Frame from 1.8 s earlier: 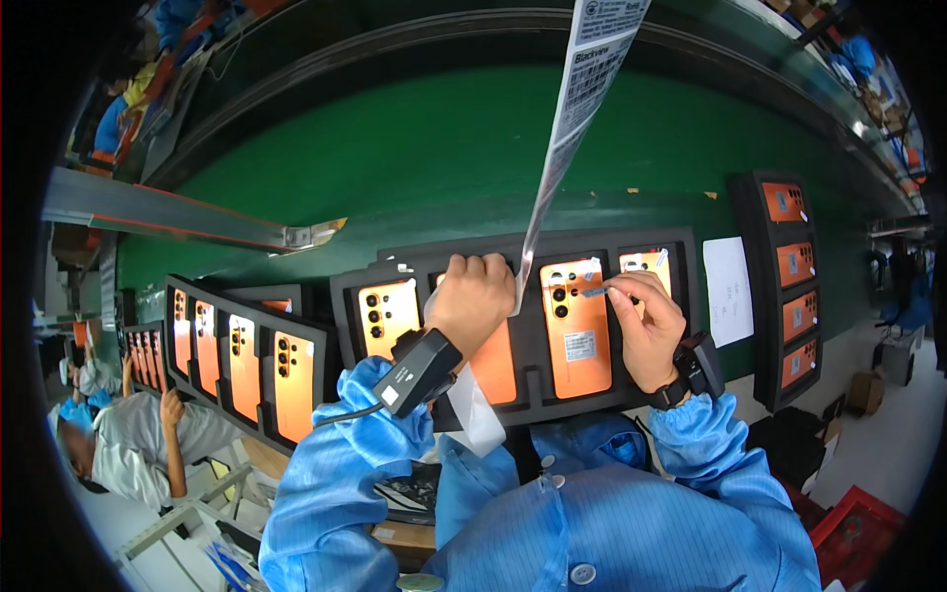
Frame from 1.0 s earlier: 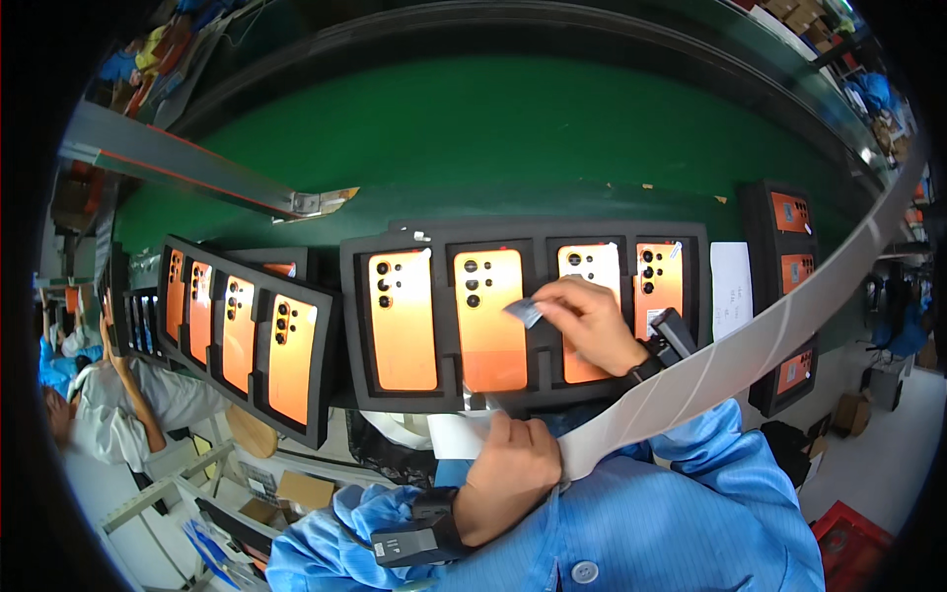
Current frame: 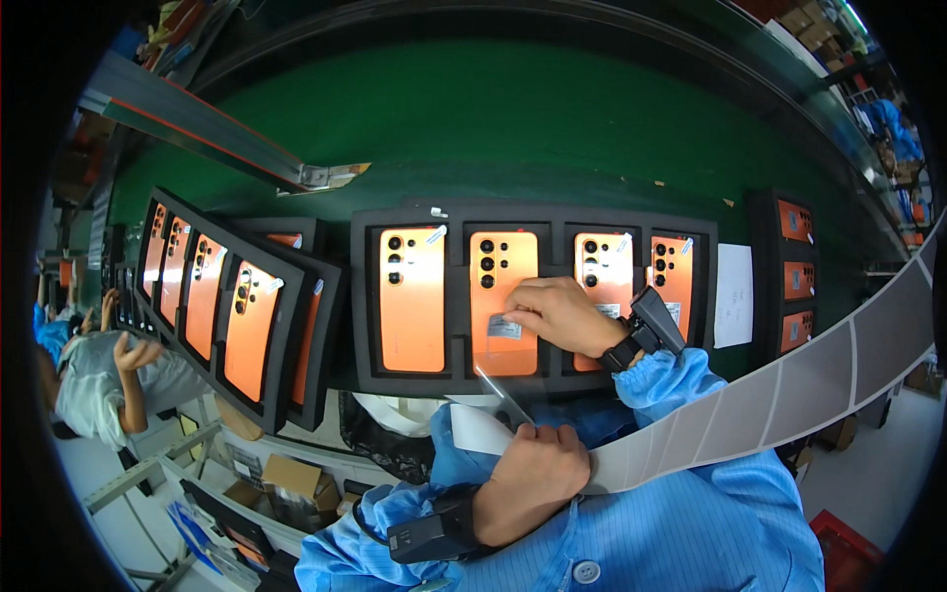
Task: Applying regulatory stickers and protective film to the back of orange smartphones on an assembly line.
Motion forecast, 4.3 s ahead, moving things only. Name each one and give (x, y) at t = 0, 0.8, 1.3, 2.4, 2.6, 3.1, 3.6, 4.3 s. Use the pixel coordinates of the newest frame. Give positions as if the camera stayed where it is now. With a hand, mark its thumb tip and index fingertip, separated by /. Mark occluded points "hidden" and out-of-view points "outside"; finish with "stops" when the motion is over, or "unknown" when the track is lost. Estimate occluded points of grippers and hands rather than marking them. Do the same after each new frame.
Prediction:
long strip of labels: (755, 411) (756, 406) (755, 395) (751, 373) (751, 363) (738, 226) (645, 141) (511, 118)
right hand: (509, 317)/(512, 312) (507, 314)/(511, 309) (507, 315)/(511, 310) (507, 318)/(512, 312) (502, 334)/(511, 314) (493, 296)/(481, 247) (646, 275)/(641, 260) (502, 342)/(491, 314)

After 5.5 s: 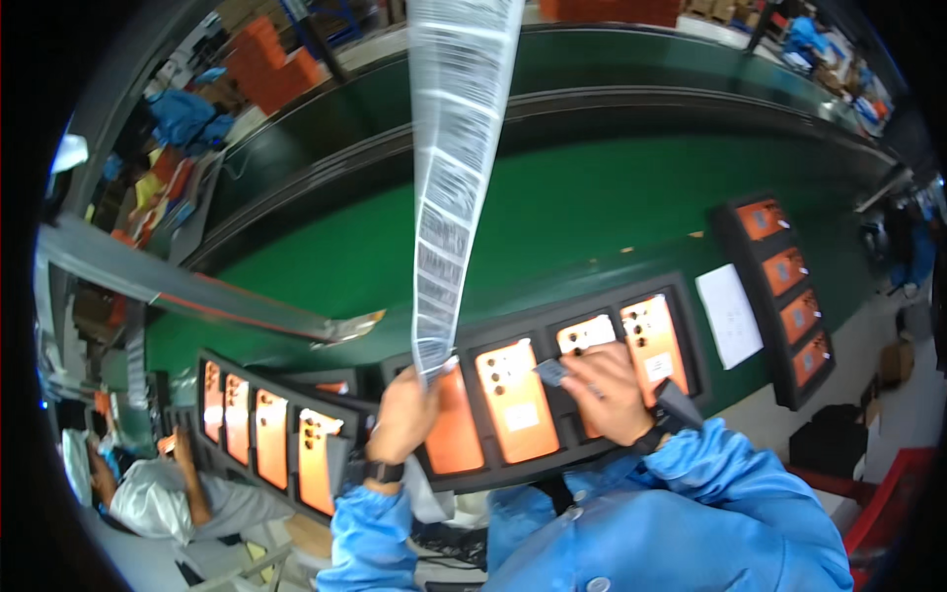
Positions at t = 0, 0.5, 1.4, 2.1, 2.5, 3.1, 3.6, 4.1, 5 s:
long strip of labels: (448, 215) (397, 182) (551, 264) (662, 440) (639, 446) (637, 441) (638, 435) (640, 420) (645, 393)
small regulatory sticker: (552, 371) (518, 380) (518, 380) (450, 430) (450, 442) stops
left hand: (434, 383)/(438, 371) (430, 390)/(431, 377) (437, 386)/(436, 383) (502, 529)/(498, 526) (515, 538)/(513, 532) stops
right hand: (567, 380)/(567, 364) (536, 383)/(538, 371) (537, 381)/(538, 372) (460, 420)/(456, 417) (451, 436)/(455, 430) (451, 435)/(456, 431) (451, 436)/(455, 431) (450, 436)/(456, 431) (439, 440)/(408, 398)

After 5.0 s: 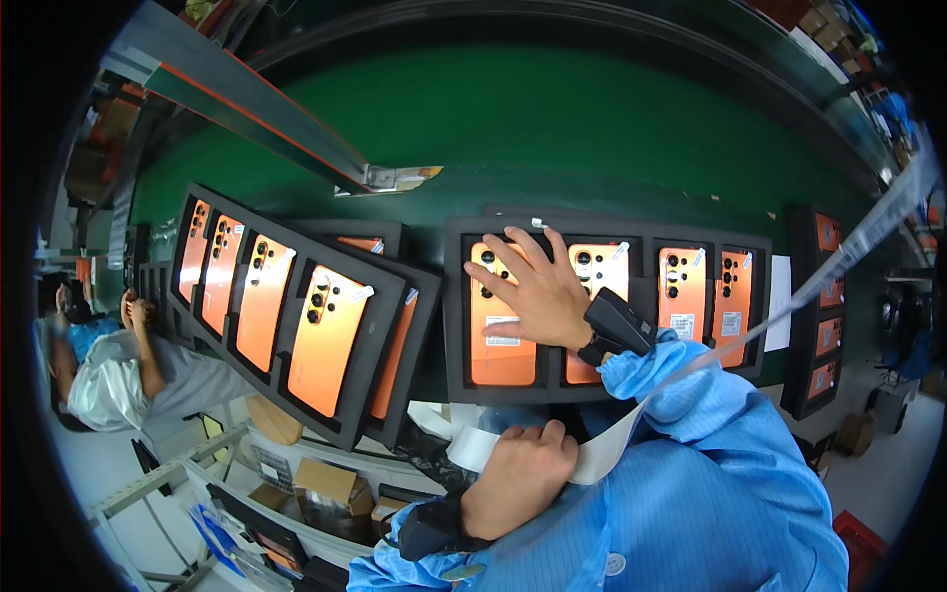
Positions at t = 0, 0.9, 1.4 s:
long strip of labels: (740, 343) outside (276, 43)
small regulatory sticker: (503, 332) (485, 331) (482, 333)
black foam tray of orange phones: (629, 309) (613, 308) (603, 309)
left hand: (552, 465)/(555, 453) (453, 323)/(429, 317) (449, 341)/(426, 331)
right hand: (489, 327)/(473, 267) (718, 337)/(742, 322) (721, 346)/(726, 335)

